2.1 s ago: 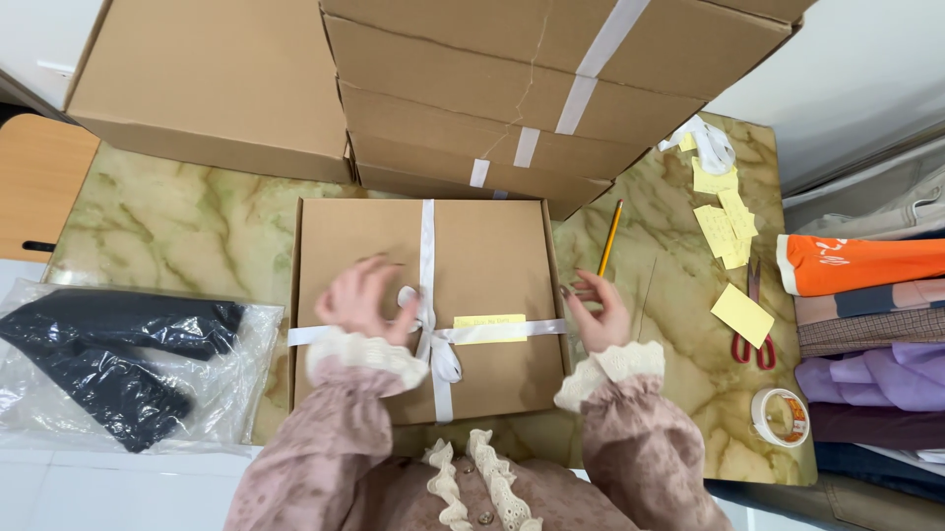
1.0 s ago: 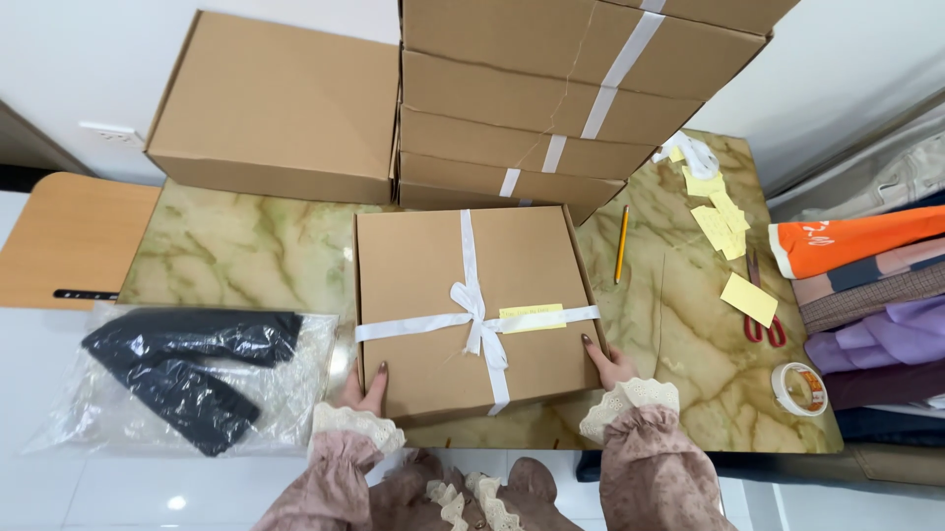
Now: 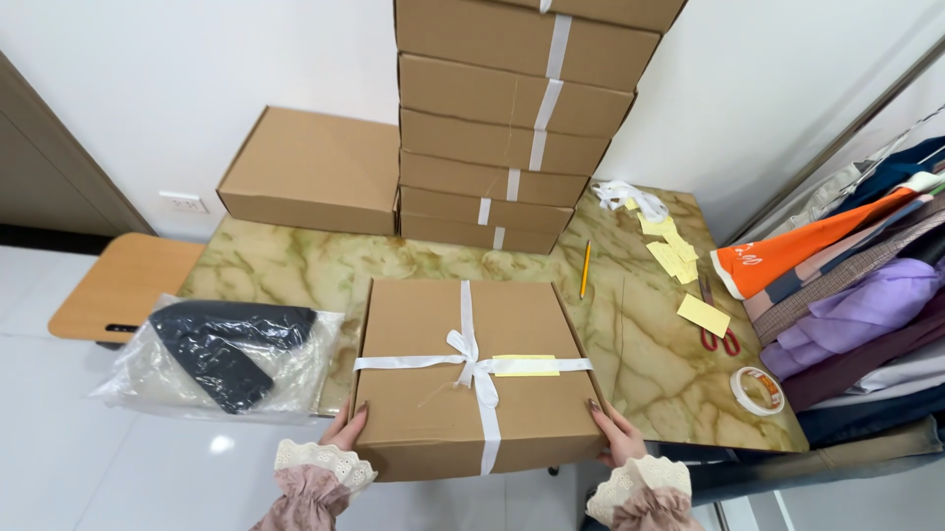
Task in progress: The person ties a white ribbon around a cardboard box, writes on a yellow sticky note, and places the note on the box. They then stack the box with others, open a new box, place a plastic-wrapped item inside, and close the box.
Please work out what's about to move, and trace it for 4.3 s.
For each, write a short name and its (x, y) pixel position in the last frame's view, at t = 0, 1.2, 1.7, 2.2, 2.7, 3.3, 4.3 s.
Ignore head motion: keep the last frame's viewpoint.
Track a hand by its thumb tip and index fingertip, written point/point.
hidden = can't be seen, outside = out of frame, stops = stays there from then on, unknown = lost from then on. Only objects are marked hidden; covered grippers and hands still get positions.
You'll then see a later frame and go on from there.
cardboard box with white ribbon and yellow note: (472, 369) (512, 110) outside outside outside outside hidden
left hand: (376, 468)/(367, 407) (189, 86)/(246, 84) outside outside outside outside (437, 348)/(413, 321)
right hand: (592, 404)/(599, 400) (867, 244)/(827, 243) outside outside outside outside (474, 326)/(485, 300)

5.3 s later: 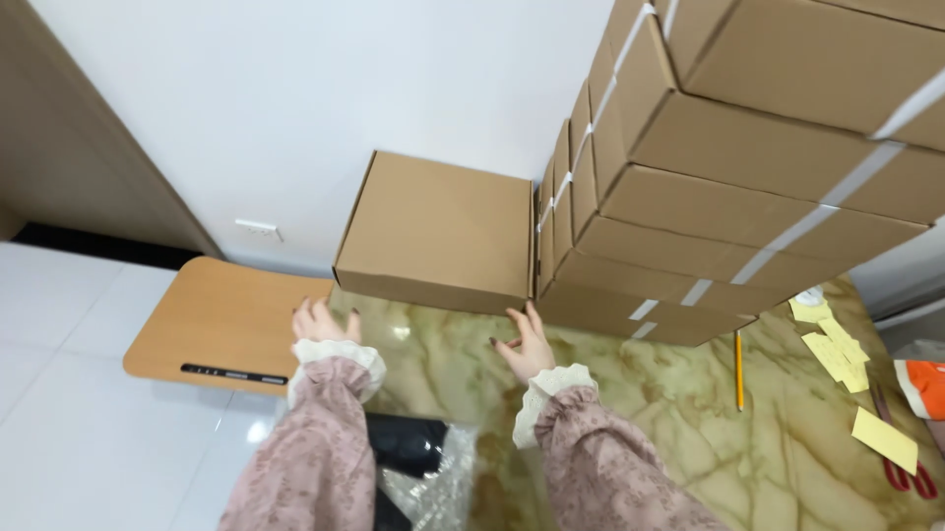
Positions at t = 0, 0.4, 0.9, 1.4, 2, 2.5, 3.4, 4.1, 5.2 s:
plain cardboard mailer box: (439, 232) (432, 218) (426, 218) (391, 257) (374, 271) (376, 362) (648, 498) (633, 467) (662, 481)
left hand: (352, 314)/(326, 300) (335, 259)/(310, 260) (346, 247)/(333, 263) (290, 293)/(294, 309) (274, 288)/(281, 295) (249, 385)/(249, 388) (525, 527)/(493, 485) (530, 527)/(495, 507) outside
right hand: (494, 342)/(508, 311) (486, 296)/(516, 278) (477, 285)/(509, 268) (488, 321)/(518, 307) (481, 329)/(493, 324) (529, 410)/(528, 398) outside outside outside

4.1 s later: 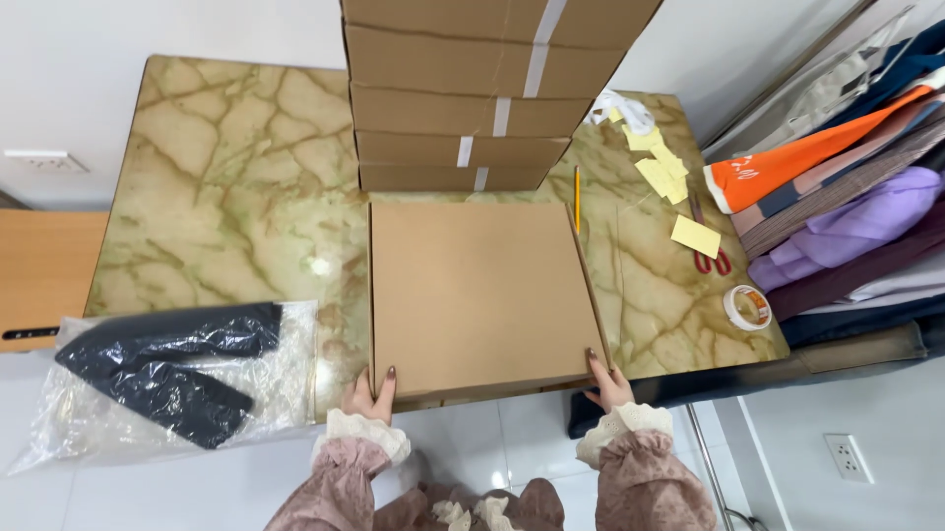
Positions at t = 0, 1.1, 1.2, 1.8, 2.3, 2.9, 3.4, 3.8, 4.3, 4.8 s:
plain cardboard mailer box: (481, 298) (491, 293) (491, 293) (516, 302) (491, 270) (488, 219) (480, 220) (493, 208) stops
dark item in clear plastic bag: (177, 373) (177, 373) (177, 373) (177, 373) (177, 373) (177, 373) (177, 373) (177, 373) (177, 373) (201, 378)
left hand: (392, 371)/(366, 369) (406, 371)/(380, 403) (410, 371)/(383, 406) (419, 311)/(382, 347) (368, 217)/(356, 221) (383, 135)/(339, 109) (392, 187)/(337, 152) (329, 241)/(308, 234) (135, 446)/(121, 447) (83, 433)/(4, 477)
right hand: (591, 354)/(593, 358) (595, 348)/(616, 344) (599, 354)/(618, 348) (696, 305)/(682, 270) (619, 213)/(632, 208) (623, 163)/(645, 140) (592, 200)/(627, 163) (577, 219)/(594, 182) (366, 324)/(348, 318) (304, 349)/(346, 320)

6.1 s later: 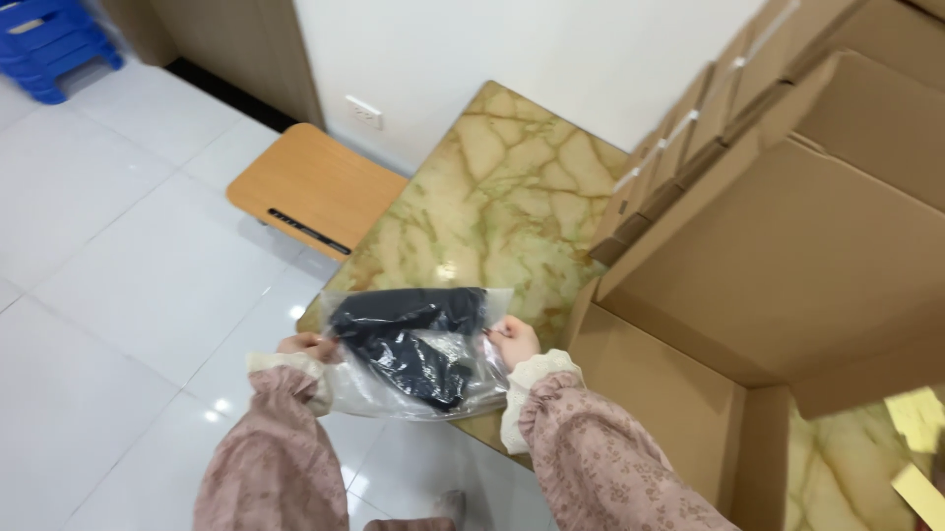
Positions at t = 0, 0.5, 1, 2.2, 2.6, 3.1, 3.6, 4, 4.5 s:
plain cardboard mailer box: (716, 332) (716, 332) (716, 332) (716, 332) (740, 324) (716, 380) (659, 374) (680, 398) (658, 394)
dark item in clear plastic bag: (413, 348) (557, 402) (677, 394) (614, 398) (614, 398) (614, 398) (614, 398) hidden hidden
left hand: (335, 342)/(335, 343) (460, 366)/(458, 366) (644, 354)/(635, 360) (763, 246)/(739, 189) (680, 182)/(643, 194) (598, 296)/(578, 297) (563, 434)/(556, 402) (564, 431)/(559, 369) (513, 482)/(542, 410)
right hand: (489, 336)/(492, 336) (701, 413)/(699, 412) (798, 431)/(798, 436) outside (935, 322)/(923, 339) outside/(941, 434) outside/(804, 528) outside/(860, 520) outside

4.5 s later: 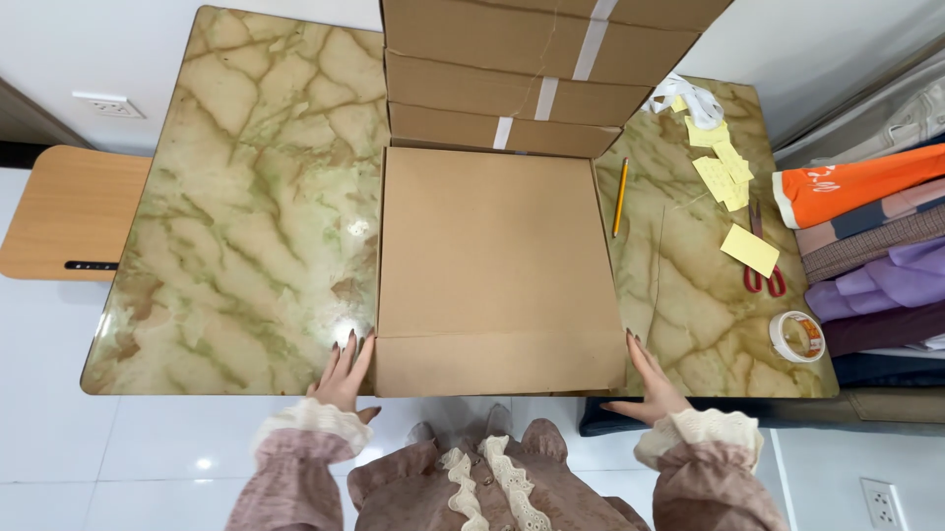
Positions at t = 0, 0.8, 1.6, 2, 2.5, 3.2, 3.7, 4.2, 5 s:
plain cardboard mailer box: (498, 265) (495, 267) (538, 221) (541, 203) (538, 192) (528, 184) (520, 181) (520, 160) (514, 169)
left hand: (374, 413)/(375, 337) (410, 318)/(361, 283) (325, 218)/(321, 185) (359, 178)/(359, 196) (350, 165)/(334, 197) (349, 150)/(333, 183) (375, 153)/(344, 74) (353, 75)/(401, 53) (473, 104)/(463, 76)
right hand: (608, 408)/(627, 332) (574, 312)/(608, 291) (742, 231)/(710, 222) (700, 196)/(690, 216) (714, 181)/(698, 210) (709, 170)/(695, 198) (679, 176)/(690, 142) (571, 147)/(565, 112) (549, 115)/(551, 86)

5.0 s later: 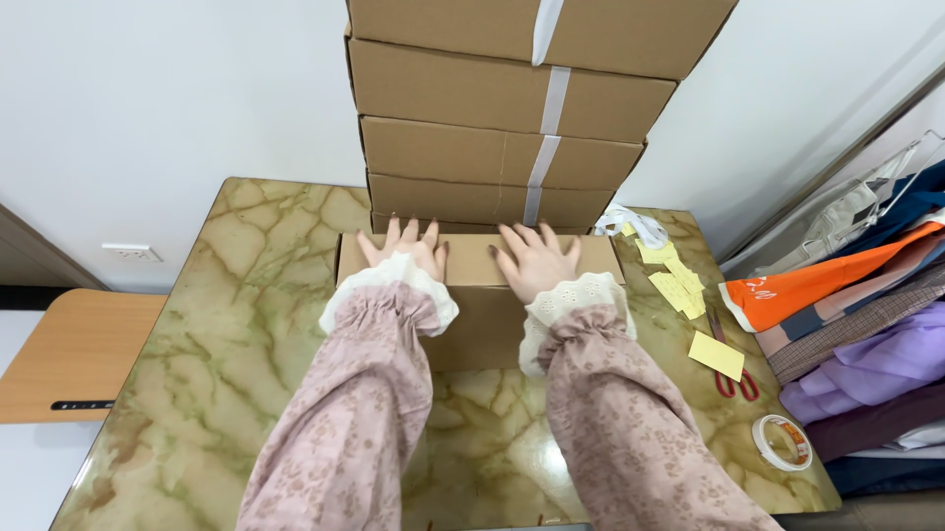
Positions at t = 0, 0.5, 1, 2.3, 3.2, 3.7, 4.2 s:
plain cardboard mailer box: (477, 295) (483, 319) (462, 397) (416, 418) (254, 372) (231, 348) (221, 270)
left hand: (440, 246)/(432, 225) (405, 289)/(382, 271) (351, 452)/(325, 431) (326, 488)/(291, 455) (190, 444)/(140, 431) (148, 397)/(115, 373) (169, 316)/(143, 292)
right hand: (503, 251)/(504, 228) (561, 284)/(589, 268) (572, 437)/(613, 396) (495, 504)/(528, 430) (329, 472)/(360, 379) (273, 467)/(326, 378) (263, 365)/(298, 304)

